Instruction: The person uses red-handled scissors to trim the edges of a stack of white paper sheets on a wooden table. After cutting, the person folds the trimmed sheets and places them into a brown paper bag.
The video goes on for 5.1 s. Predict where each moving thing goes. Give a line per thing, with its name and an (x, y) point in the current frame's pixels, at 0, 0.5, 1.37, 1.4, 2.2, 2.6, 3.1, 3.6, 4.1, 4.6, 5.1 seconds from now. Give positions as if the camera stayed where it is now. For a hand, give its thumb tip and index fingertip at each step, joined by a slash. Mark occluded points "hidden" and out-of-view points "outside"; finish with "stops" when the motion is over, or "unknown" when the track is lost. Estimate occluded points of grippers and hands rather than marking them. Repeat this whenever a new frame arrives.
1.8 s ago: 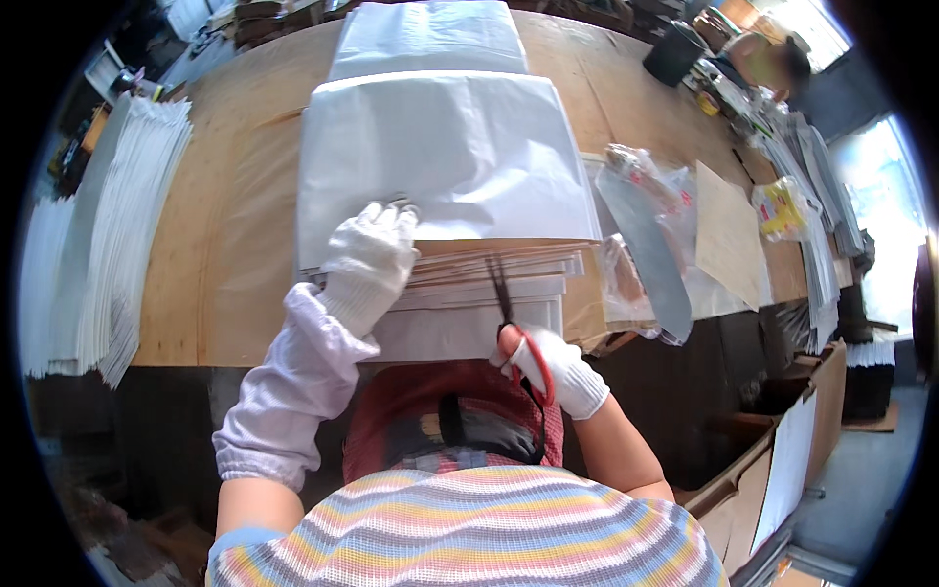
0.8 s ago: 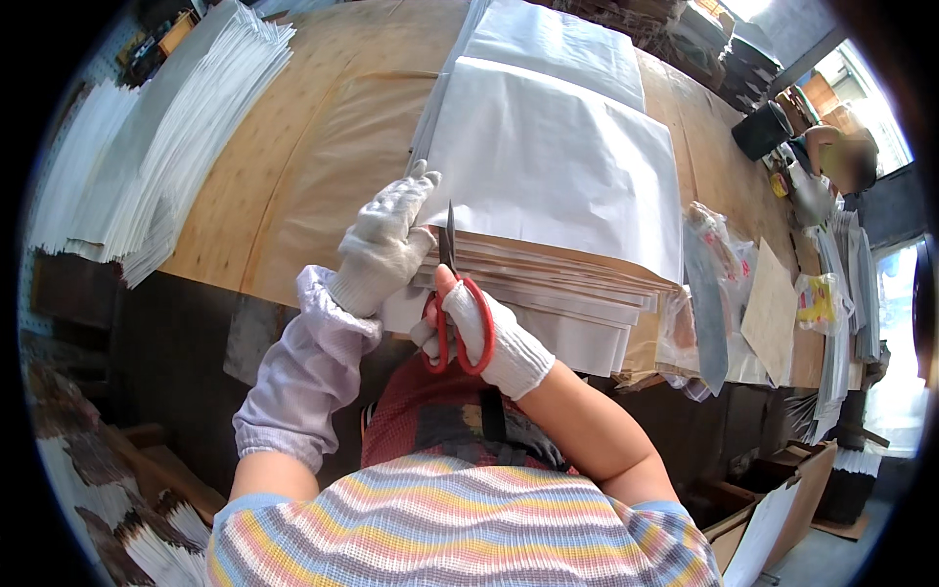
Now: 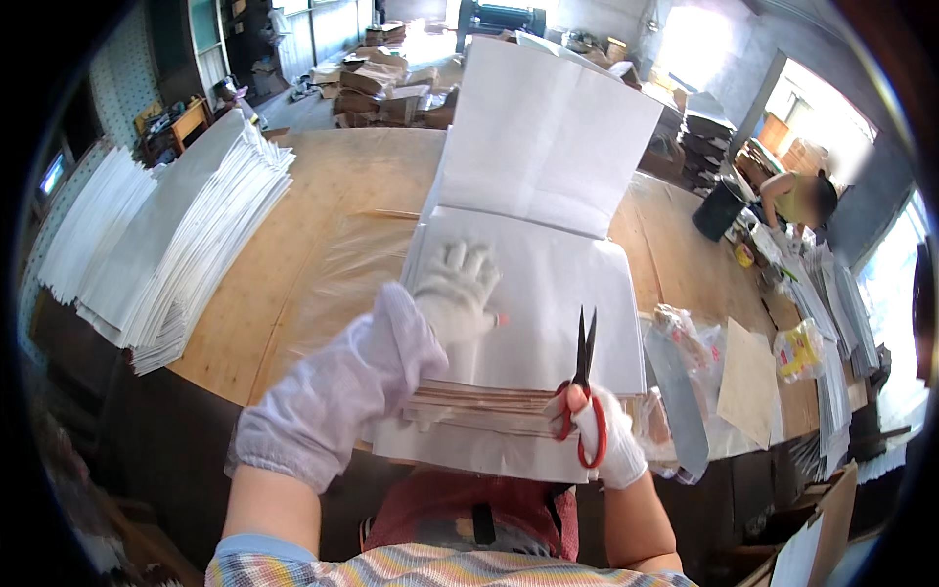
red-handled scissors: (581, 387) (551, 336) (565, 336) (568, 336) (588, 436) (571, 461) (545, 432) (542, 435) (601, 429) (470, 429) (499, 443)
white paper sheet: (543, 139) (519, 179) stops
white paper sheet: (531, 301) (531, 301) (531, 301) (531, 301) (531, 301) (531, 301) (516, 305) (516, 302) (515, 301) (522, 297) (560, 268)
left hand: (489, 303)/(486, 259) (471, 333)/(469, 286) (477, 327)/(465, 282) (480, 330)/(467, 285) (529, 319)/(504, 273) (515, 396)/(526, 352) (501, 391)/(507, 354) (497, 386)/(502, 353) (482, 383)/(496, 350) (408, 378)/(411, 332) (429, 230)/(434, 200)
right hand: (563, 386)/(556, 404) (550, 354)/(562, 344) (564, 349)/(568, 341) (566, 350)/(570, 342) (602, 439)/(561, 455) (588, 457)/(547, 488) (555, 419)/(524, 462) (540, 435)/(528, 472) (593, 425)/(583, 453) (465, 420)/(452, 461) (508, 449)/(476, 480)

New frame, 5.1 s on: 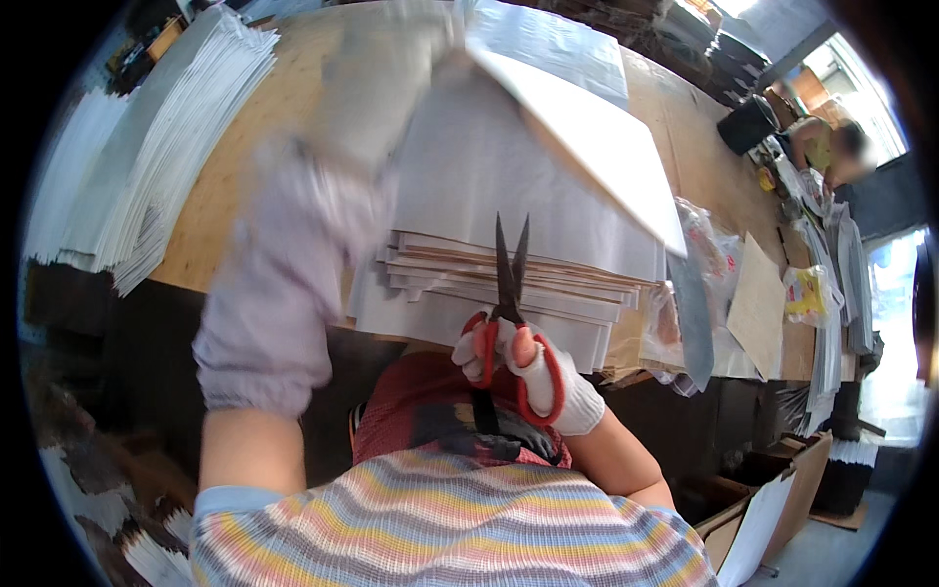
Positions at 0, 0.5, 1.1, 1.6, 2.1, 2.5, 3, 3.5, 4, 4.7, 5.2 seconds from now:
red-handled scissors: (508, 314) (557, 315) (559, 312) (555, 311) (612, 315) (479, 298) (493, 308) (560, 317) (615, 323) (463, 293) (535, 321)
white paper sheet: (584, 139) (562, 45) (551, 51) (551, 51) (551, 51) (551, 51) (551, 51) hidden hidden hidden hidden
white paper sheet: (491, 183) (491, 183) (549, 173) (551, 171) (557, 172) (545, 166) (562, 151) (572, 56) stops
white paper sheet: hidden hidden hidden hidden hidden hidden (484, 202) (484, 202) (557, 174) (544, 166) (575, 76)
left hand: (442, 66)/(449, 36) (508, 246)/(523, 202) (503, 250)/(513, 213) (499, 246)/(515, 210) (479, 238)/(500, 197) (404, 226)/(415, 178) (419, 93)/(425, 64) (507, 250)/(522, 204) (500, 248)/(515, 208) (408, 236)/(422, 182) (451, 32)/(448, 10)
right hand: (519, 321)/(478, 358) (576, 297)/(535, 346) (559, 304)/(536, 349) (553, 304)/(537, 350) (609, 302)/(589, 339) (480, 286)/(461, 333) (480, 316)/(469, 351) (578, 301)/(541, 352) (608, 314)/(590, 347) (462, 281)/(448, 335) (552, 328)/(499, 359)

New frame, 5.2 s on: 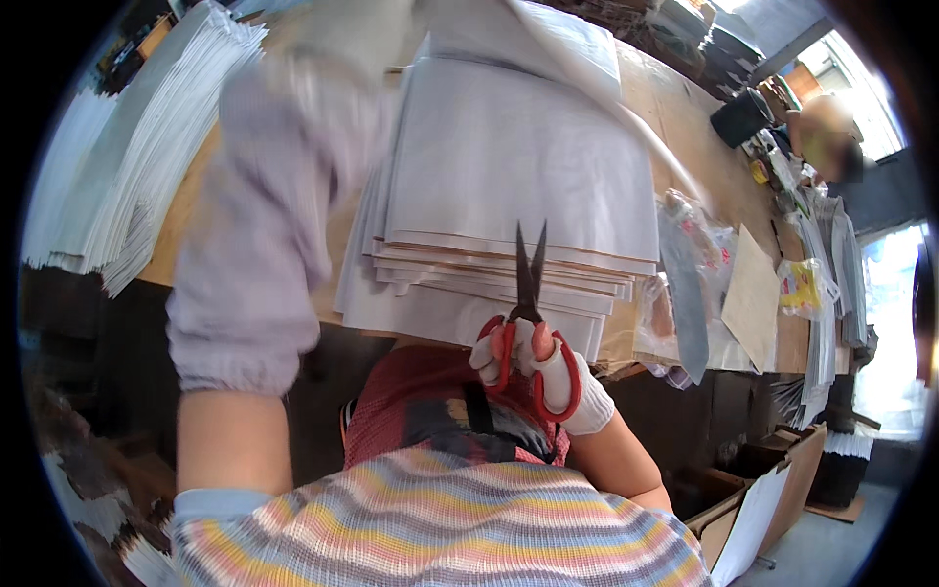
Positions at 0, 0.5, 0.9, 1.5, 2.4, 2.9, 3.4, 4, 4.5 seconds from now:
red-handled scissors: (525, 314) (561, 295) (556, 299) (619, 299) (457, 286) (563, 317) (556, 329) (612, 312) (431, 290)
white paper sheet: (565, 66) (552, 43) (540, 44) (540, 44) (540, 44) hidden hidden hidden hidden
white paper sheet: (516, 164) (516, 164) (526, 158) (524, 157) (537, 152) (565, 42) (537, 46) stops
left hand: (438, 20)/outside (512, 248)/(521, 199) (508, 245)/(515, 200) (495, 232)/(508, 198) (413, 213)/(428, 168) (492, 122)/(492, 86) (494, 248)/(506, 208) (417, 232)/(421, 176) (399, 227)/(413, 185)
right hand: (543, 321)/(489, 353) (579, 280)/(542, 326) (571, 282)/(536, 331) (614, 287)/(598, 324) (440, 283)/(443, 330) (590, 304)/(536, 354) (552, 327)/(547, 360) (610, 304)/(580, 336) (410, 281)/(418, 330)

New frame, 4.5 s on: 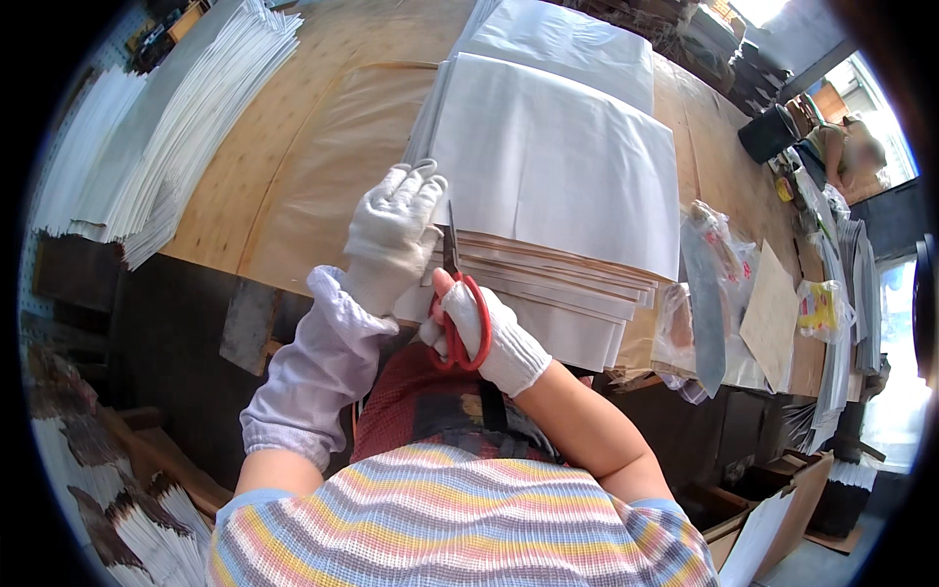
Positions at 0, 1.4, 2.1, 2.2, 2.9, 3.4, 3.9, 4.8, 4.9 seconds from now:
red-handled scissors: (455, 283) (568, 314) (633, 322) (611, 320) (509, 302) (575, 313) (572, 307) (550, 307) (533, 302)
white paper sheet: (559, 158) (574, 51) (574, 51) (574, 51) (574, 51) hidden hidden hidden hidden
white paper sheet: hidden (553, 166) (557, 169) (552, 168) (576, 154) (589, 55) (577, 50) stops
white paper sheet: hidden hidden hidden hidden (485, 206) (485, 206) (571, 164) (563, 164) (563, 163)
left hand: (426, 219)/(444, 178) (518, 250)/(527, 209) (454, 230)/(470, 176) (425, 228)/(438, 172) (458, 122)/(471, 90) (542, 240)/(561, 188) (533, 250)/(543, 202) (425, 224)/(440, 173) (424, 224)/(440, 173)
right hand: (435, 273)/(439, 323) (563, 311)/(544, 351) (629, 312)/(605, 339) (607, 315)/(578, 340) (503, 316)/(471, 346) (599, 300)/(553, 350) (568, 301)/(552, 343) (559, 301)/(520, 341) (538, 293)/(505, 337)

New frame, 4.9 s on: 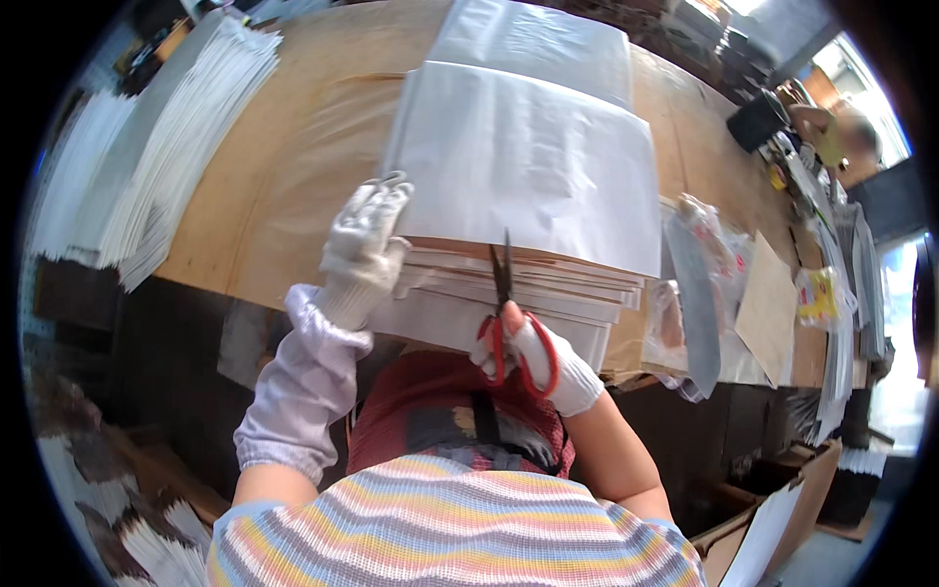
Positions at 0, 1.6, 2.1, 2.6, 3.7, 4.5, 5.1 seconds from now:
red-handled scissors: (506, 310) (542, 316) (610, 314) (609, 340) (615, 310) (610, 314) (609, 318)
white paper sheet: (530, 164) (536, 51) stops
left hand: (393, 239)/(403, 187) (493, 251)/(504, 203) (486, 248)/(500, 206) (463, 232)/(470, 197) (453, 234)/(465, 196) (449, 235)/(464, 197) (435, 229)/(449, 184)
right hand: (508, 301)/(481, 347) (532, 311)/(527, 353) (605, 300)/(589, 339) (613, 334)/(589, 368) (625, 296)/(590, 337) (612, 301)/(590, 343) (609, 309)/(582, 337)

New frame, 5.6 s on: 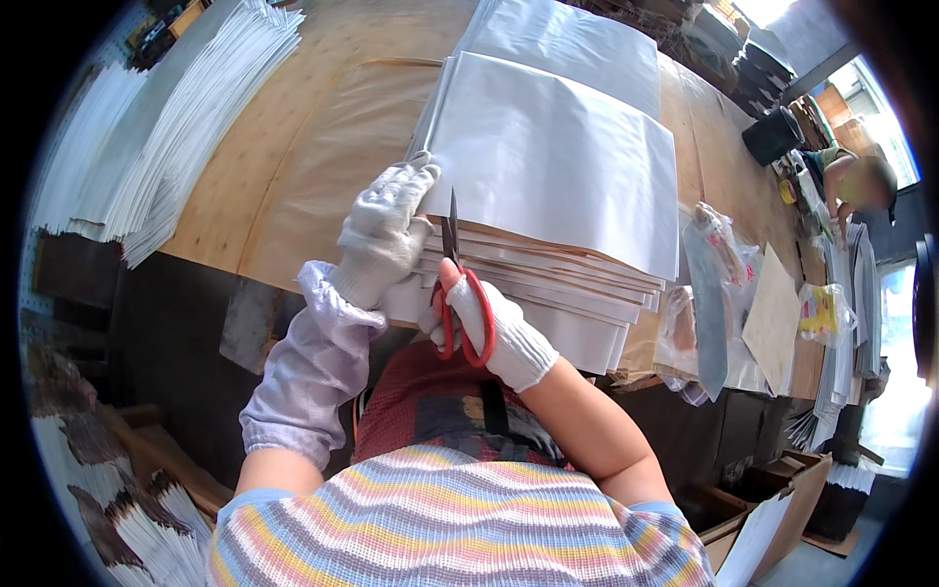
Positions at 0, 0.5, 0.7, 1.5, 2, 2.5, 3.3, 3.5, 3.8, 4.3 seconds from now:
red-handled scissors: (453, 271) (568, 309) (598, 322) (586, 315) (586, 320) (583, 313) (641, 313) (641, 315) (559, 315) (473, 290)
white paper sheet: (558, 156) (607, 52) (593, 54) (569, 55) stops
left hand: (416, 216)/(433, 169) (515, 30)/(519, 1) (548, 166)/(577, 131) (540, 261)/(549, 215) (539, 251)/(548, 214) (545, 258)/(555, 213) (532, 246)/(545, 211) (509, 240)/(523, 197) (435, 231)/(448, 179) (438, 214)/(456, 170)
right hand: (434, 263)/(440, 314) (588, 316)/(532, 346) (623, 320)/(566, 360) (602, 301)/(566, 349) (594, 306)/(568, 352) (598, 296)/(566, 346) (642, 299)/(623, 341) (638, 301)/(616, 336) (567, 305)/(534, 340) (448, 289)/(455, 332)

